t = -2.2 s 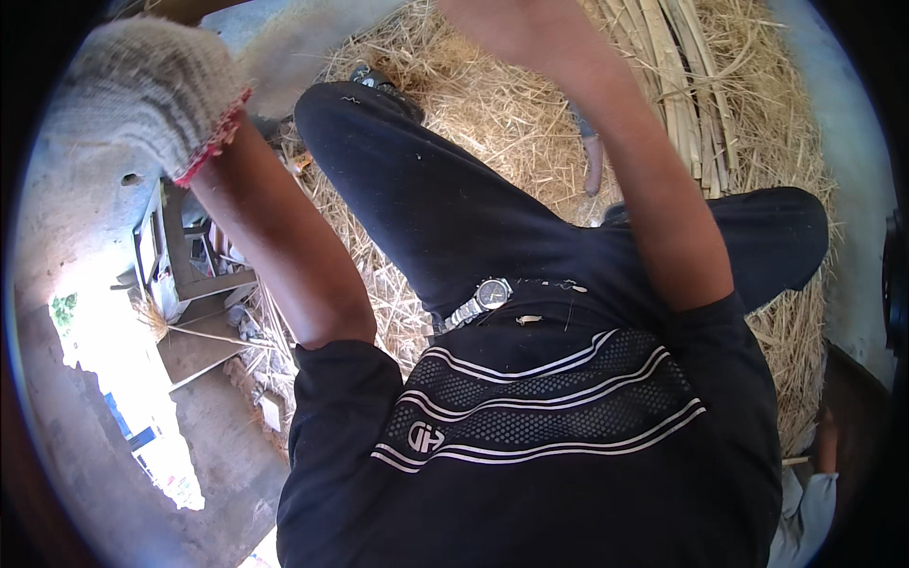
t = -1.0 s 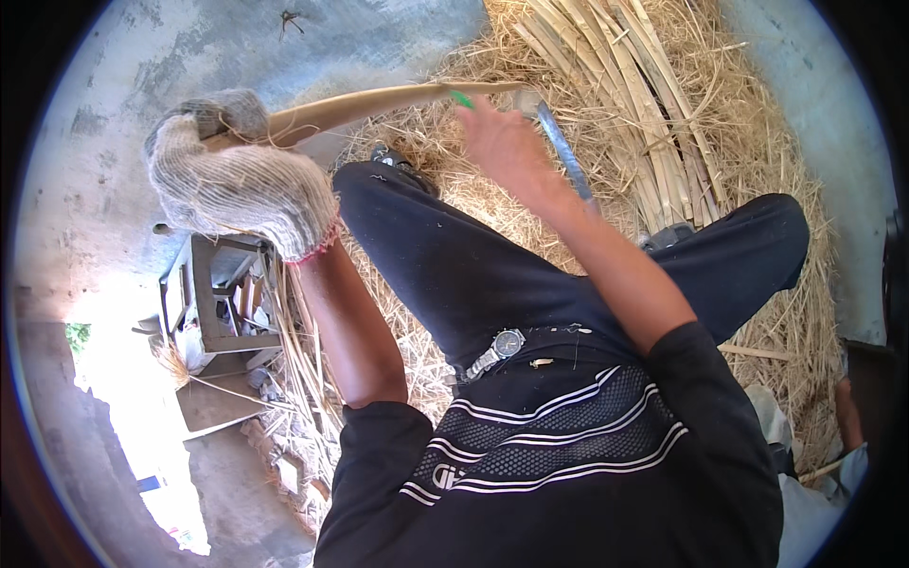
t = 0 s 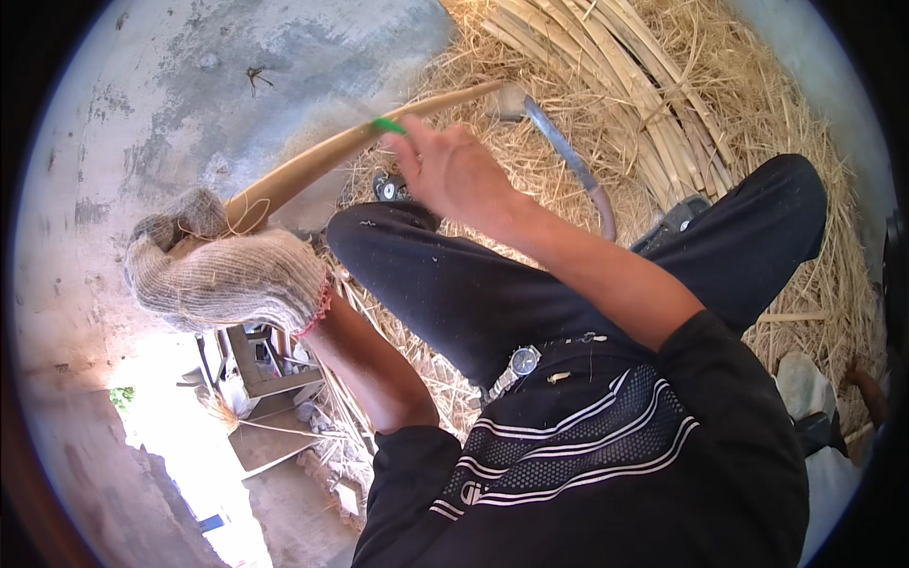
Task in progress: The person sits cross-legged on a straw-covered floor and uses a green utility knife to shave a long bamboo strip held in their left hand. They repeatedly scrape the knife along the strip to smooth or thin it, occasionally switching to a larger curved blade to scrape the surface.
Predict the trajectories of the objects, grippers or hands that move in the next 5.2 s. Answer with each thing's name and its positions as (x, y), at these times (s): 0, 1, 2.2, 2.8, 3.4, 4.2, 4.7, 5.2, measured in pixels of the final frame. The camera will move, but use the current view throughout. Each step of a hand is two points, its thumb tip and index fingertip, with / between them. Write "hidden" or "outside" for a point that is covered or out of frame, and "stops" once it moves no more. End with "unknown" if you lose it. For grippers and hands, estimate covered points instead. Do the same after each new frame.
long bamboo strip: (352, 139) (351, 150) (361, 138) (357, 144) (373, 129) (363, 116) (367, 104) (339, 117)
green utility knife: (386, 125) (357, 162) (428, 127) (383, 151) (456, 109) (477, 99) (458, 90) (450, 84)
left hand: (164, 239)/(161, 232) (154, 278)/(178, 265) (165, 262)/(186, 274) (159, 265)/(181, 275) (161, 248)/(181, 257) (145, 242)/(163, 238) (145, 219)/(157, 212) (155, 218)/(179, 229)
right hand: (401, 141)/(416, 138) (404, 159)/(418, 154) (427, 137)/(445, 140) (411, 150)/(428, 149) (468, 122)/(478, 122) (482, 107)/(486, 120) (486, 91)/(494, 92) (459, 104)/(465, 101)

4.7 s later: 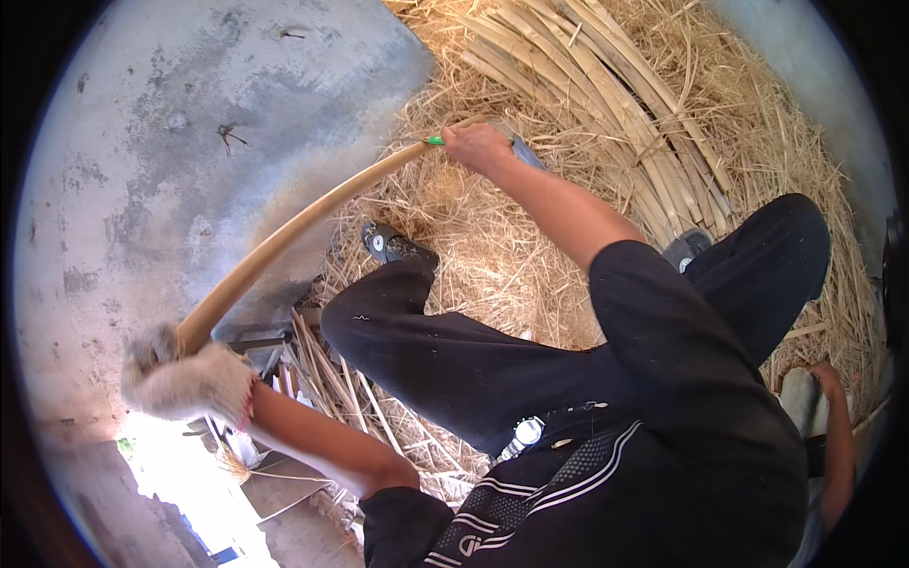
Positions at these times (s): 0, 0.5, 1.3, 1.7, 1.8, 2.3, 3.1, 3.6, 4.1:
long bamboo strip: (334, 197) (300, 254) (308, 290) (348, 250) (337, 252) (323, 276) (308, 258) (303, 275) (305, 267)
green utility knife: (435, 141) (424, 153) (395, 224) (411, 213) (408, 221) (419, 217) (399, 203) (407, 197) (436, 209)
left hand: (129, 360)/(138, 355) (140, 381)/(167, 392) (165, 390)/(194, 418) (207, 332)/(243, 359) (173, 367)/(210, 400) (102, 426)/(138, 463) (86, 382)/(116, 427) (95, 396)/(124, 435) (69, 374)/(108, 427)
right hand: (464, 139)/(472, 138) (437, 177)/(444, 169) (405, 247)/(424, 240) (426, 226)/(446, 221) (418, 240)/(439, 230) (415, 245)/(439, 238) (419, 218)/(428, 220) (443, 227)/(454, 223) (454, 235)/(452, 212)

